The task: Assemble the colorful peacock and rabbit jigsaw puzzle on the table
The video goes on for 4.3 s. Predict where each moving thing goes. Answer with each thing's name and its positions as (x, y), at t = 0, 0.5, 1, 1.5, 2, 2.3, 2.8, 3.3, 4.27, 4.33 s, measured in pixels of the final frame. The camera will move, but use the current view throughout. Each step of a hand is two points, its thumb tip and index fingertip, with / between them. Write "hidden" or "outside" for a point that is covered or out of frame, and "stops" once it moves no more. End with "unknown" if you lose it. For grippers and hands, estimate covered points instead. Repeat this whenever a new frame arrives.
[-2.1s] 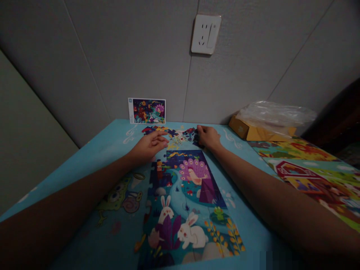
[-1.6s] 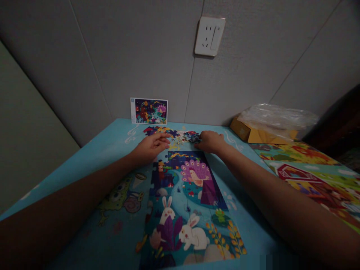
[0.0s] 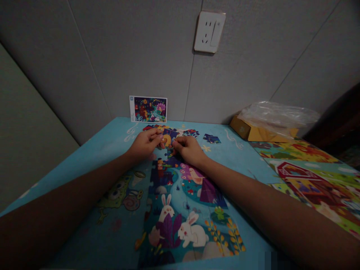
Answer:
navy puzzle piece with yellow figure: (168, 140) (163, 150) (176, 137) (192, 134) stops
dark blue puzzle piece: (211, 139) (211, 139) (211, 139) (209, 138) (213, 138) (192, 129) (172, 139) (172, 147) (177, 158) (177, 158)
left hand: (166, 137)/(164, 138) (165, 139)/(162, 143) (164, 139)/(165, 138) (163, 140)/(165, 138) (163, 139)/(164, 139) (168, 142)/(168, 140) (167, 140)/(164, 142) (170, 142)/(169, 146) (165, 139)/(159, 137) (164, 138)/(159, 137)
right hand: (173, 144)/(174, 153) (168, 146)/(169, 149) (184, 132)/(181, 134) (206, 133)/(207, 130) (208, 139)/(213, 139) (187, 121)/(190, 130) (175, 130)/(173, 140) (173, 134)/(174, 143) (173, 176)/(178, 158) (177, 178)/(180, 161)

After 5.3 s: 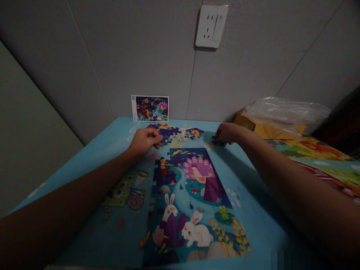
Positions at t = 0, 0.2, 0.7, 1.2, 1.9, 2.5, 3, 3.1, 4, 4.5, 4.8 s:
dark purple puzzle piece: (165, 135) (166, 135) (167, 145) (164, 148) (166, 144) (200, 124) (195, 130) (195, 130) (195, 123) stops
light blue patterned puzzle piece: hidden hidden hidden hidden hidden (159, 134) (159, 134) (159, 134) (158, 136) (158, 136) (169, 135)
left hand: (167, 138)/(159, 141) (164, 138)/(158, 142) (167, 139)/(164, 139) (166, 142)/(164, 143) (167, 140)/(163, 144) (143, 129)/(144, 129) (148, 129)/(146, 126) (155, 134)/(152, 125) (162, 142)/(159, 133) (162, 143)/(159, 133) (163, 132)/(162, 137)

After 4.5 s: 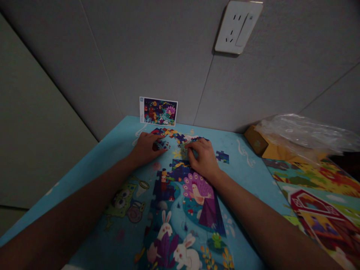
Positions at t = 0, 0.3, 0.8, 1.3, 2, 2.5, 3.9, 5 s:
light blue patterned puzzle piece: (163, 145) (173, 149) (175, 148) (178, 144) (176, 152) (176, 152) (193, 144) (193, 144)
left hand: (166, 150)/(164, 139) (168, 144)/(167, 147) (170, 150)/(169, 148) (164, 148)/(169, 151) (172, 157)/(176, 151) (167, 150)/(168, 147) (153, 142)/(151, 134) (157, 143)/(157, 133)
right hand: (189, 149)/(185, 149) (175, 155)/(176, 147) (178, 149)/(178, 152) (185, 147)/(183, 146) (181, 151)/(179, 144) (182, 150)/(180, 146) (203, 144)/(199, 144) (200, 145)/(196, 148)

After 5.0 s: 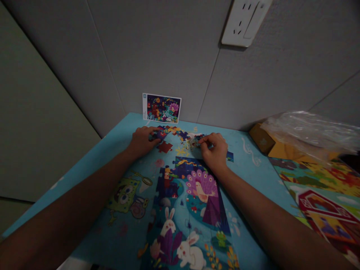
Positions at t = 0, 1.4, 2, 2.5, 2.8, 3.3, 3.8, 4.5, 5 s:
partly assembled peacock and rabbit puzzle: (191, 208) (191, 208) (191, 208) (191, 208) (191, 208) (191, 208) (191, 205) (195, 193) (195, 193)
puzzle piece with orange flower and leaves: hidden hidden hidden (154, 131) (157, 129) (166, 130) (162, 135) (173, 149) (174, 164)
left hand: (159, 140)/(159, 130) (163, 141)/(161, 131) (163, 142)/(160, 133) (158, 133)/(157, 128) (164, 130)/(157, 126) (171, 130)/(166, 129) (157, 132)/(157, 141) (170, 147)/(170, 151) (177, 162)/(175, 157)
right hand: (204, 142)/(200, 145) (203, 143)/(198, 146) (203, 143)/(198, 146) (188, 156)/(182, 158) (185, 158)/(179, 160) (185, 158)/(178, 159) (150, 235)/(151, 199) (172, 151)/(175, 165) (174, 159)/(177, 151)

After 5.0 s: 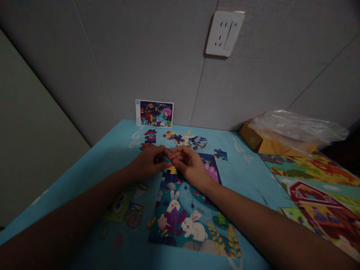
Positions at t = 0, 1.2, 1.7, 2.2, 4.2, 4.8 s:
puzzle piece with orange flower and leaves: (170, 167) (143, 230) (145, 227) (146, 228) (146, 223) (147, 223)
left hand: (172, 164)/(170, 159) (174, 163)/(168, 169) (174, 163)/(168, 169) (173, 163)/(169, 169) (150, 195)/(154, 197) (149, 200)/(157, 198)
right hand: (169, 161)/(172, 153) (136, 221)/(129, 220) (138, 213)/(131, 214) (138, 249)/(131, 225) unknown

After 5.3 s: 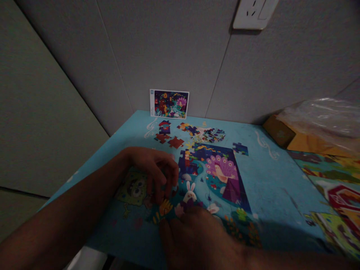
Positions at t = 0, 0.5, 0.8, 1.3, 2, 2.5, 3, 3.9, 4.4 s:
left hand: (167, 187)/(176, 189) (167, 186)/(177, 189) (167, 188)/(177, 189) (181, 156)/(179, 154) (176, 148)/(176, 152) (164, 133)/(164, 132) (175, 146)/(172, 137) (172, 144)/(171, 138) (171, 144)/(171, 138)
right hand: (167, 242)/(170, 247) (167, 242)/(172, 249) (163, 234)/(161, 227) (175, 192)/(178, 197) (215, 133)/(218, 128) stops

